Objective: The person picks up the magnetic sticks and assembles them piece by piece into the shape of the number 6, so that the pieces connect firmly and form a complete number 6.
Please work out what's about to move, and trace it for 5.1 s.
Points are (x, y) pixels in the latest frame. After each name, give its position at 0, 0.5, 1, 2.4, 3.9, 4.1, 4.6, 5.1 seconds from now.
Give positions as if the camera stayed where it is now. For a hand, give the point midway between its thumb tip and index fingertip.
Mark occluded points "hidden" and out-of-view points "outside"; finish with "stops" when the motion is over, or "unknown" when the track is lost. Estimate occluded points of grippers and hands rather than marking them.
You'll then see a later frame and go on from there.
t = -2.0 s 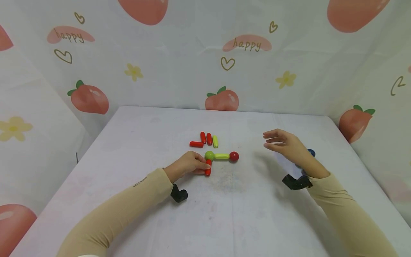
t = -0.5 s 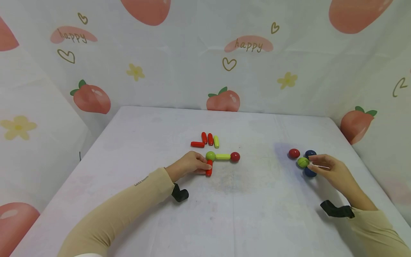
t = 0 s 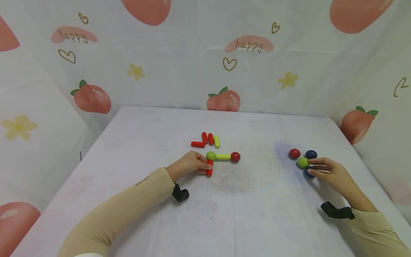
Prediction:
dark blue magnetic ball: (310, 172) (311, 172) (311, 172) (274, 158) (216, 182) (213, 183) (210, 182) (210, 180)
right hand: (308, 167) (308, 168) (309, 168) (273, 157) (212, 183) (210, 184) stops

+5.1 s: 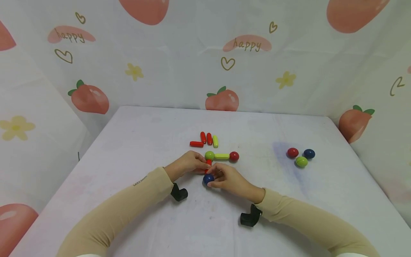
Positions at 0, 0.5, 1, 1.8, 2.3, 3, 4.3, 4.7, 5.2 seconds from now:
red magnetic stick: (196, 144) (196, 144) (196, 144) (196, 144) (196, 144) (196, 144) (196, 142) (195, 142) (190, 152)
left hand: (206, 167) (207, 166) (207, 166) (207, 166) (199, 149) (194, 138) (196, 144) (193, 143) (189, 153)

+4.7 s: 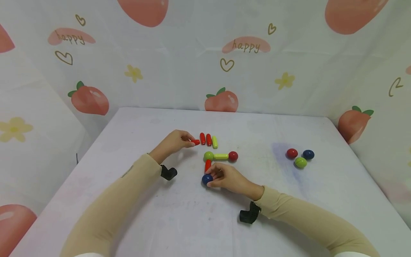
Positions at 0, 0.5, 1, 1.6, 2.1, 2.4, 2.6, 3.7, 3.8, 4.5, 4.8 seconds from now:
red magnetic stick: (194, 143) (189, 153) (194, 177) (198, 194) (204, 197) (205, 196) stops
left hand: (192, 144) (189, 154) (193, 178) (197, 195) (202, 197) (203, 197) stops

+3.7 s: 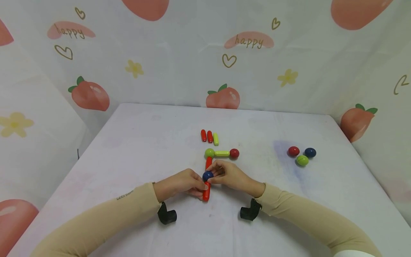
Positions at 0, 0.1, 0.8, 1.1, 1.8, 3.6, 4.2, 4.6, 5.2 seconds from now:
right hand: (206, 178) (206, 178) (206, 178) (206, 178) (206, 178) (288, 136) (299, 148) (300, 156) (296, 161)

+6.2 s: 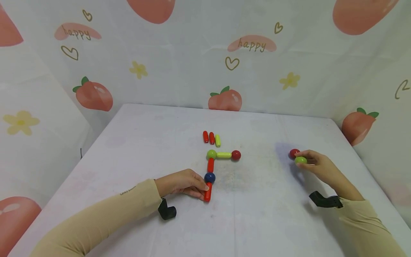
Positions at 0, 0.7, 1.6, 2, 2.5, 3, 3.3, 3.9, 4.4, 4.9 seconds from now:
lime green magnetic ball: (301, 161) (280, 161) (236, 178) (217, 191) (209, 204) (207, 208) stops
right hand: (295, 161) (275, 161) (231, 180) (214, 194) (206, 207) (205, 211) stops

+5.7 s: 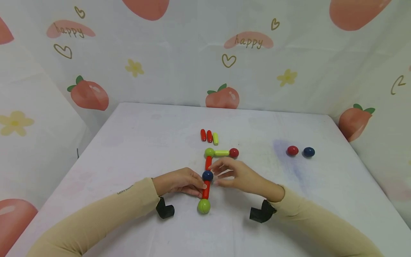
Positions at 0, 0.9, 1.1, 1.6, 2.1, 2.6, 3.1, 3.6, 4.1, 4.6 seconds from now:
yellow-green magnetic stick: (216, 138) (216, 138) (216, 138) (216, 138) (216, 139) (216, 139) (218, 136) (225, 128) (227, 135) (224, 164)
right hand: (211, 177) (215, 129) (215, 127) (213, 132) (212, 137) (212, 138) (214, 135) (222, 127) (225, 137) (222, 165)

